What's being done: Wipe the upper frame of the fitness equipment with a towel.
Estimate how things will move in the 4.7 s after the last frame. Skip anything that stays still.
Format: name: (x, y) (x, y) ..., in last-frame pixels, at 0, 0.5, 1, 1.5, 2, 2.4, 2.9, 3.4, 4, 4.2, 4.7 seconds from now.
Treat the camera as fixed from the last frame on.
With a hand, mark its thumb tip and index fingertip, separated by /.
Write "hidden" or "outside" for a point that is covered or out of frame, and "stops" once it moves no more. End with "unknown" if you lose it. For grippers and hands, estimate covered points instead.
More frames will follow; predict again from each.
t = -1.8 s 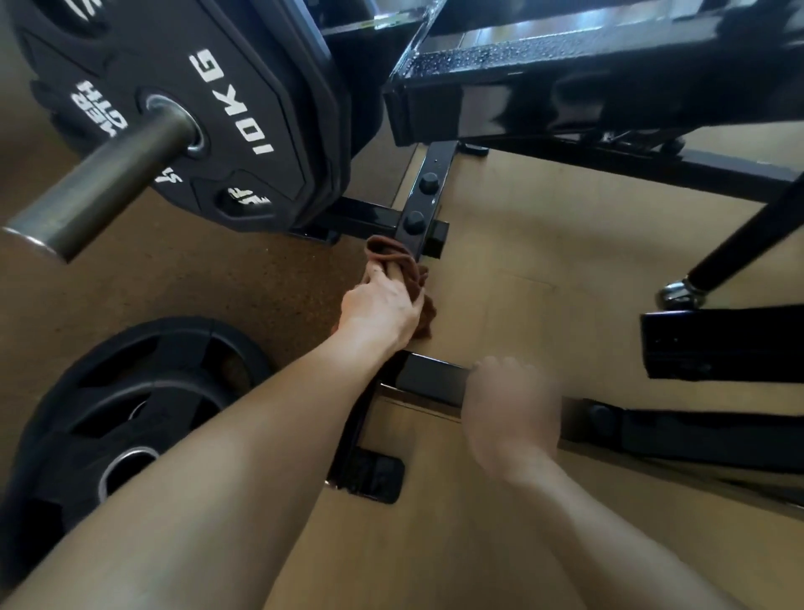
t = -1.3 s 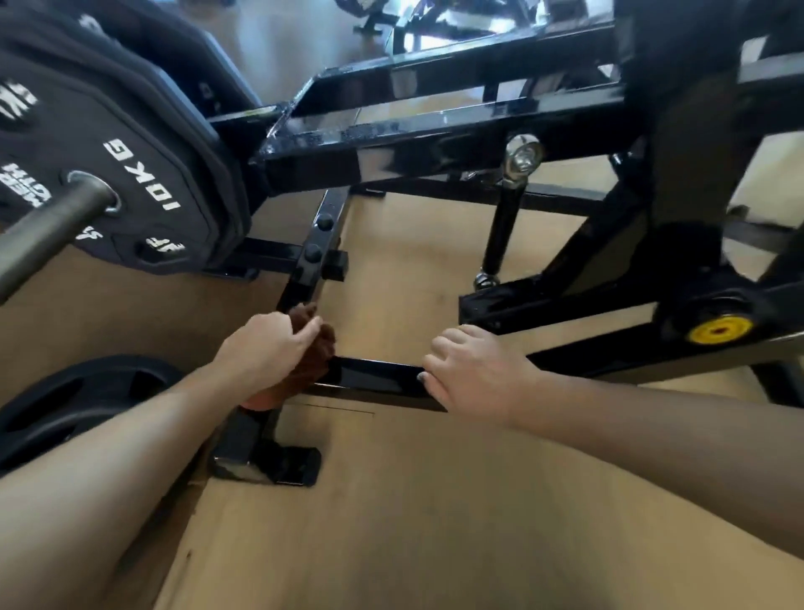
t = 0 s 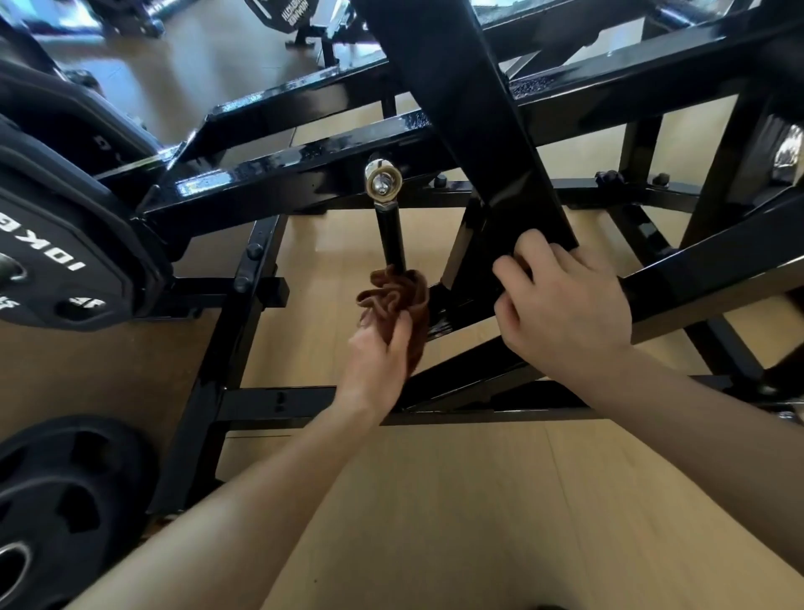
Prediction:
brown towel: (397, 309) (438, 253) (430, 281) (425, 301) (419, 310) (497, 220) (529, 237) (551, 250) (544, 265) (549, 240) (536, 229)
left hand: (410, 307)/(423, 318) (448, 247)/(465, 252) (448, 264)/(466, 280) (451, 326)/(445, 319) (448, 292)/(462, 307) (592, 207)/(478, 167) (506, 271)/(531, 232) (485, 267)/(555, 241) (475, 302)/(534, 291) (454, 241)/(535, 202) (614, 231)/(595, 237)
right hand: (507, 281)/(509, 268) (522, 279)/(512, 264) (534, 276)/(531, 254) (542, 287)/(569, 267) (560, 275)/(567, 266) (582, 268)/(569, 271) (591, 263)/(573, 280) (598, 268)/(569, 276) (630, 246)/(578, 274) (632, 242)/(583, 265) (676, 212)/(643, 205)

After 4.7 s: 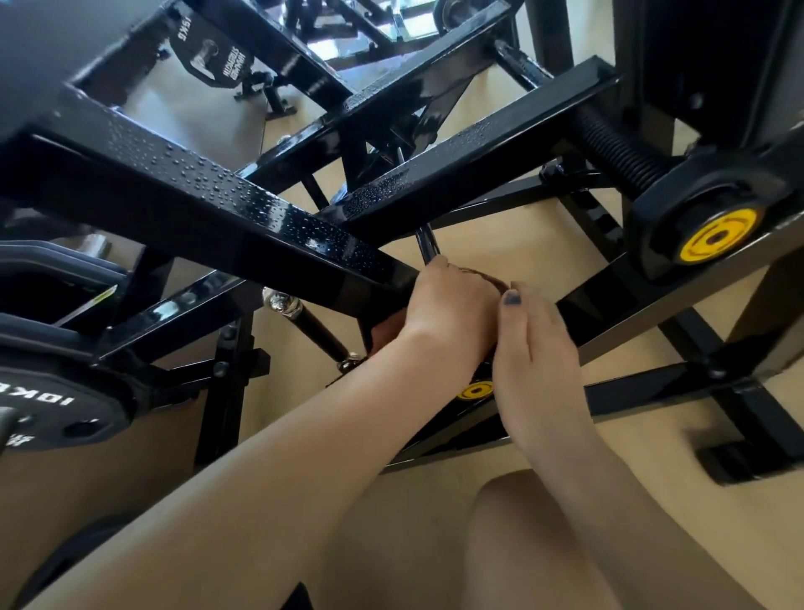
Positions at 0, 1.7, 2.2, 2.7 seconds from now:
brown towel: (421, 312) (237, 184) (415, 337) (292, 262)
right hand: (514, 296)/(503, 277) (242, 203)/(235, 164) (437, 256)/(424, 263) (283, 235)/(277, 199)

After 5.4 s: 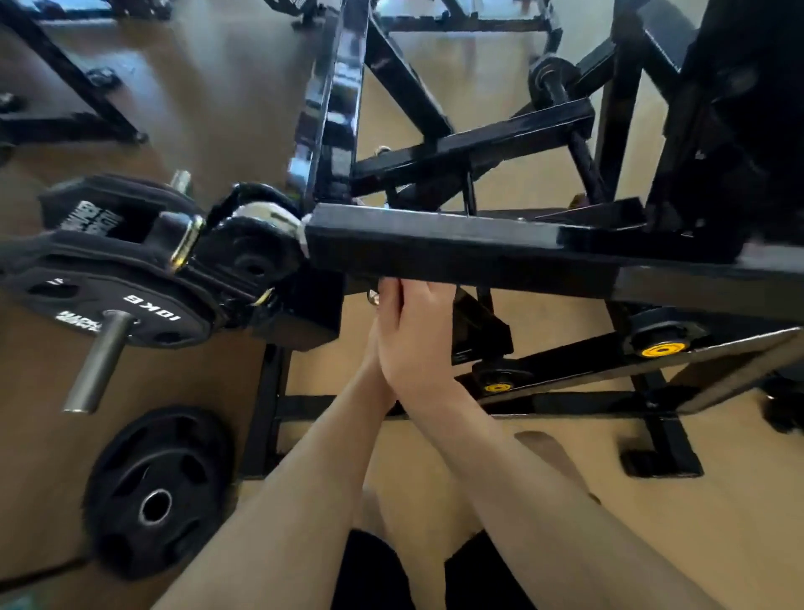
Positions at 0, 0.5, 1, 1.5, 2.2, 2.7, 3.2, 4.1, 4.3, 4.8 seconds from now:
brown towel: hidden hidden outside (293, 44) (311, 147) (297, 135) (299, 152) (307, 96) (318, 44) (320, 33)

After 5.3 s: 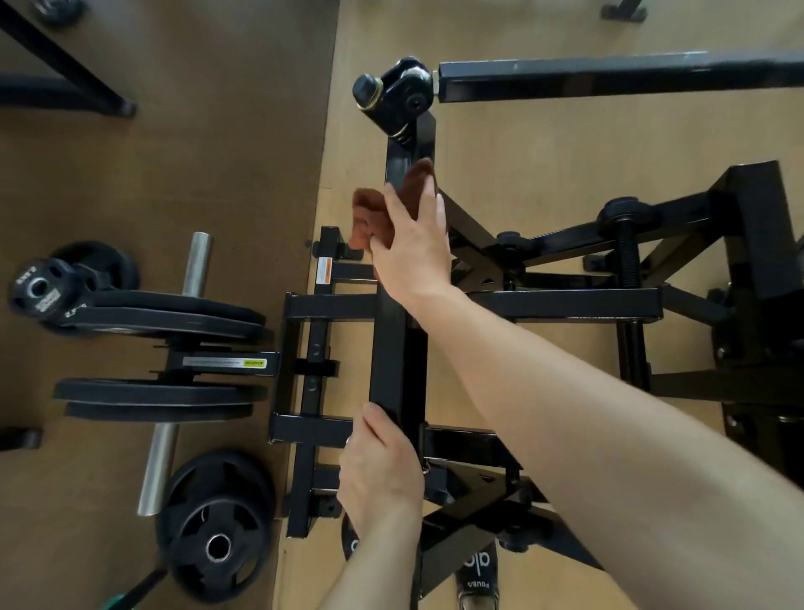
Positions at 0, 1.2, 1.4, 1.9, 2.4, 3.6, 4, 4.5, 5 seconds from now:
brown towel: (389, 211) (388, 245) (390, 192) (392, 234) (397, 160) (449, 186) (465, 249) (462, 238) (486, 257)
left hand: (367, 402)/(387, 414) (366, 402)/(393, 422) (368, 401)/(389, 417) (370, 342)/(366, 341) (382, 251)/(395, 277) stops
right hand: (372, 233)/(389, 182) (368, 262)/(406, 194) (373, 209)/(414, 146) (376, 248)/(417, 190) (379, 159)/(435, 108) (450, 184)/(457, 189) (480, 222)/(474, 238) (476, 214)/(468, 218) (504, 222)/(490, 239)

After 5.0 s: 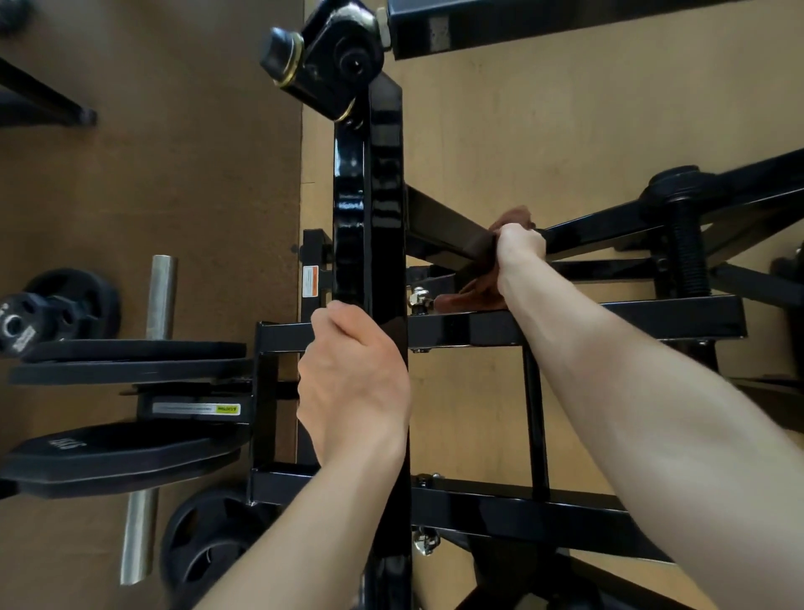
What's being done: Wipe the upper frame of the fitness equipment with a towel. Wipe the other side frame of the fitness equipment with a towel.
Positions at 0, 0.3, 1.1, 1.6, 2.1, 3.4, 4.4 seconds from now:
brown towel: (492, 262) (423, 171) (487, 245) (456, 316) (580, 324) (478, 326) (430, 324)
left hand: (329, 299)/(361, 326) (329, 300)/(361, 327) (328, 302)/(362, 330) (327, 304)/(352, 327) (327, 296)/(345, 316) (325, 294)/(339, 314) (325, 297)/(336, 314)
right hand: (512, 216)/(496, 237) (415, 175)/(423, 185) (492, 219)/(484, 236) (464, 334)/(459, 276) (599, 335)/(606, 290) (479, 368)/(470, 304) (434, 339)/(443, 307)

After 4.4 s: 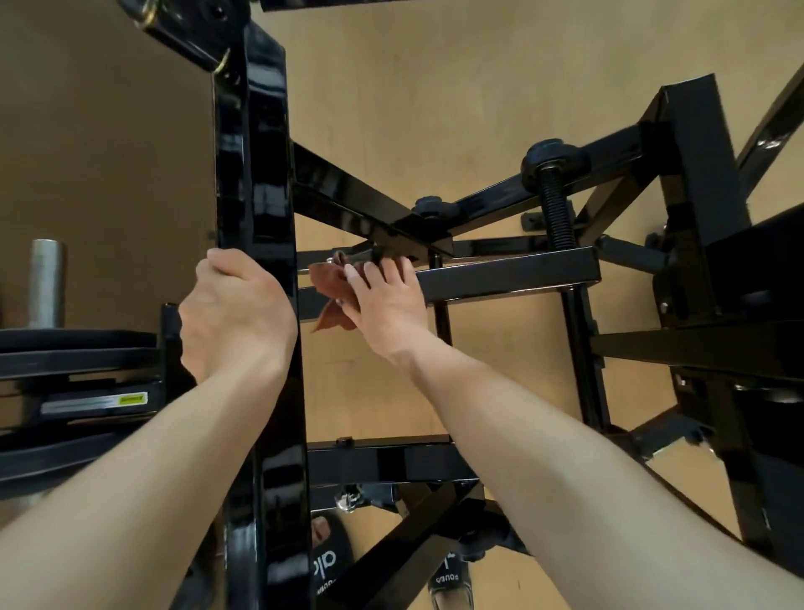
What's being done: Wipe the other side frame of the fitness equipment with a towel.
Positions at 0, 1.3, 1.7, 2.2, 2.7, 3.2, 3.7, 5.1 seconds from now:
brown towel: (342, 292) (476, 291) (384, 291) (389, 299) (449, 390) (387, 467) (417, 460) (498, 453)
left hand: (207, 246)/(230, 273) (207, 242)/(233, 263) (206, 249)/(236, 267) (209, 243)/(232, 268) (260, 331)/(199, 311) (294, 451)/(227, 411) stops
right hand: (345, 305)/(355, 275) (507, 311)/(486, 253) (420, 312)/(393, 255) (413, 323)/(395, 264) (453, 413)/(444, 357) (366, 493)/(354, 432) (429, 492)/(411, 437) (479, 466)/(459, 420)

